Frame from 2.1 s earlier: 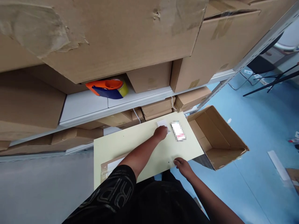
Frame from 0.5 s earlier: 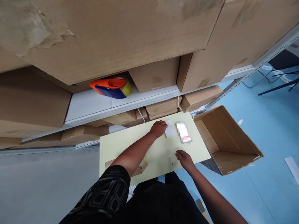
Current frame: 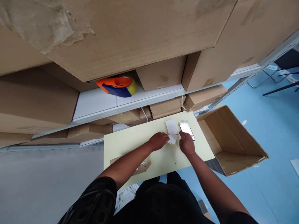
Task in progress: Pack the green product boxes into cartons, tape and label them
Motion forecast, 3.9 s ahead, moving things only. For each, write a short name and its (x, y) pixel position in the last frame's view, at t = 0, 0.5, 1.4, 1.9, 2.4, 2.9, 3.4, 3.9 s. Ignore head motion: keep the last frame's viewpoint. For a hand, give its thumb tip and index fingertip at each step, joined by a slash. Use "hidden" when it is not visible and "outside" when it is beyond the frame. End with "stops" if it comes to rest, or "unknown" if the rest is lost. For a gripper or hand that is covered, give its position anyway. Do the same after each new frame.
white shipping label: (172, 139) (173, 139) (169, 153) (142, 156) (90, 193) outside (65, 222) (74, 216)
left hand: (166, 141)/(168, 141) (166, 142)/(168, 144) (160, 152)/(162, 153) (139, 167)/(137, 164) outside outside outside outside
right hand: (181, 139)/(178, 134) (184, 141)/(177, 134) (181, 141)/(176, 136) (151, 157)/(147, 145) (83, 210)/(98, 196) outside/(68, 220) outside/(80, 217) outside/(89, 210)

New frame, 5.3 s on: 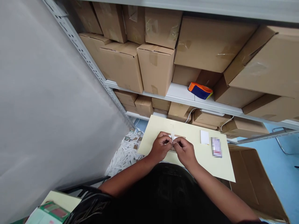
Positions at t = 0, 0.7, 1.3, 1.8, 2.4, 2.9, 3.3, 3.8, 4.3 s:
white shipping label: (173, 136) (170, 133) (168, 140) (170, 140) (171, 141) (171, 142) (167, 157) (159, 169) (190, 176)
small taped brown carton: (174, 141) (174, 141) (174, 141) (171, 141) (172, 142) (172, 141) (166, 149) (161, 155) (184, 160)
right hand: (174, 143)/(173, 145) (179, 133)/(179, 136) (179, 146)/(176, 146) (175, 146)/(173, 144) (181, 146)/(183, 145) (183, 142)/(181, 141) (179, 151)/(176, 149) (174, 168)/(171, 162) (210, 188)/(204, 179)

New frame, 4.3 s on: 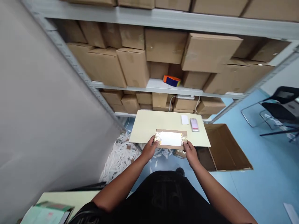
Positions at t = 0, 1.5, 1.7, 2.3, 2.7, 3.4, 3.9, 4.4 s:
small taped brown carton: (171, 139) (214, 153) (214, 153) (214, 153) (214, 153) hidden hidden hidden
left hand: (157, 140)/(157, 135) (232, 126)/(229, 128) (227, 125)/(224, 127) (209, 138)/(206, 139) (187, 149)/(183, 147) (110, 212)/(110, 207) outside outside
right hand: (184, 142)/(182, 141) (250, 159)/(245, 161) (246, 157)/(241, 158) (235, 144)/(230, 145) (216, 137)/(213, 138) (146, 164)/(147, 163) (112, 175)/(116, 175) (95, 206)/(101, 203)

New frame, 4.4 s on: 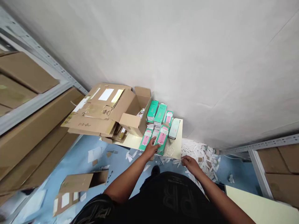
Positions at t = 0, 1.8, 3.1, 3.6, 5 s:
green product box: (162, 138) outside outside hidden hidden
left hand: (161, 144)/(157, 137) outside outside outside outside

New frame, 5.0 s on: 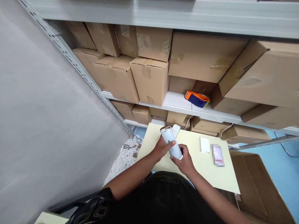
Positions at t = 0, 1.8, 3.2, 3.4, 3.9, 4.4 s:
green product box: (175, 131) (174, 144) (175, 143) (175, 146) stops
pale blue bottle with metal cap: (171, 143) (197, 157) (185, 140) (183, 140) (179, 145) (177, 145)
left hand: (175, 141)/(171, 135) (180, 134)/(175, 134) (176, 151)/(177, 151) (175, 152)/(175, 152) (175, 152)/(176, 152) (173, 143)/(172, 139)
right hand: (172, 156)/(177, 147) (200, 151)/(204, 147) (189, 140)/(196, 133) (187, 140)/(193, 133) (178, 149)/(179, 140) (178, 151)/(180, 143)

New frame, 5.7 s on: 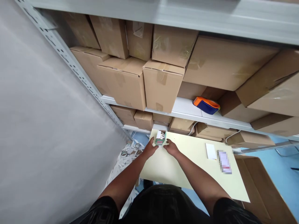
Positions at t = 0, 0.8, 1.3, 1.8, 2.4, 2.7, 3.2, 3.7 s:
orange and blue tape dispenser: (206, 106) (211, 110) (202, 165) (210, 170) (222, 185) (221, 195) hidden hidden
right hand: (165, 146)/(166, 139) (212, 120)/(215, 112) (205, 172)/(204, 170) (210, 178)/(208, 171) (203, 182)/(201, 176) (184, 218)/(182, 206) outside outside

